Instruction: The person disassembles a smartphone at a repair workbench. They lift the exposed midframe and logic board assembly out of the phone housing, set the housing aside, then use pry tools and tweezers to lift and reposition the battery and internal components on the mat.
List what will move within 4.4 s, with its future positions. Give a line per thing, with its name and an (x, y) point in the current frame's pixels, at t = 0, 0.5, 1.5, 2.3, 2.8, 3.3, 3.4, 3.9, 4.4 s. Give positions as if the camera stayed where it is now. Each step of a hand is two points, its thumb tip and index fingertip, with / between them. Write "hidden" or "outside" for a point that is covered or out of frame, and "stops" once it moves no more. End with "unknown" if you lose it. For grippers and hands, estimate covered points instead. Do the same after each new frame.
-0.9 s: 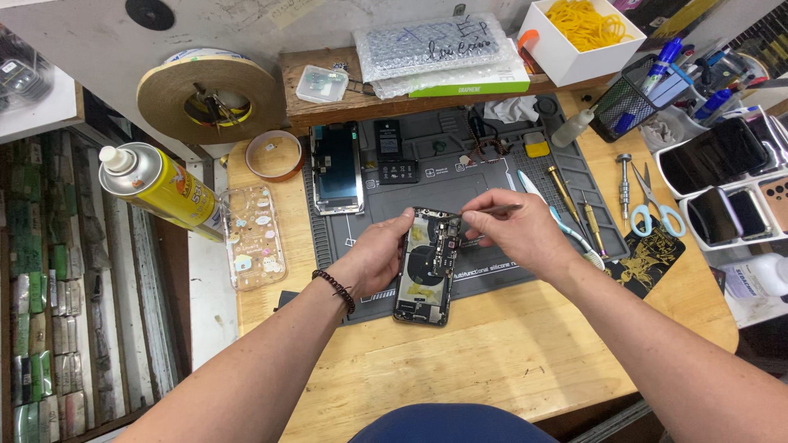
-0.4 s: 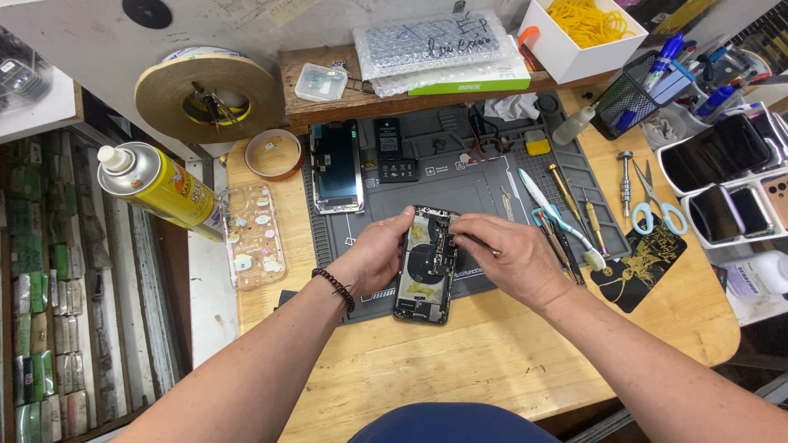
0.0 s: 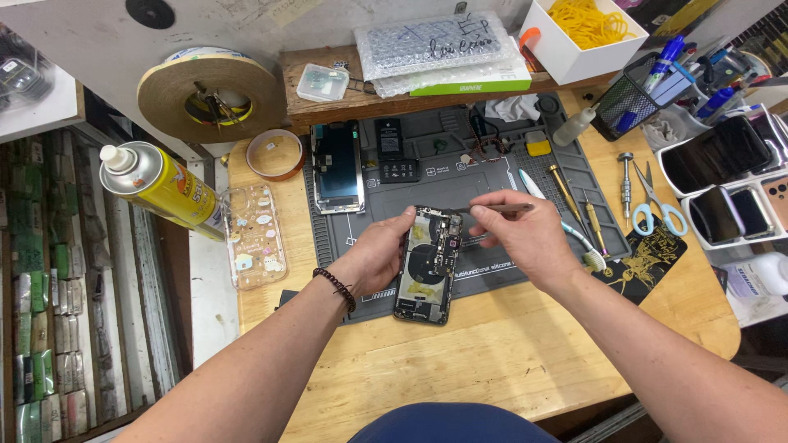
opened smartphone housing with logic board: (427, 266) (428, 265) (426, 266) (429, 246) stops
silver utility knife: (499, 208) (491, 220) (483, 239) (571, 240) (620, 236) stops
black tweezers: (565, 250) (565, 250) (565, 250) (565, 250) (565, 250) (538, 230) (538, 223) (467, 259) (451, 245)
left hand: (410, 207)/(431, 224) (409, 208)/(430, 224) (410, 208)/(430, 224) (387, 204)/(417, 212) (412, 227)/(422, 216) (402, 221)/(417, 218) stops
right hand: (476, 212)/(470, 206) (466, 225)/(459, 218) (461, 243)/(458, 226) (554, 232)/(565, 226) (599, 231)/(619, 224) (543, 229)/(558, 225) (538, 229)/(558, 216) (460, 264)/(463, 260) (455, 255)/(460, 248)

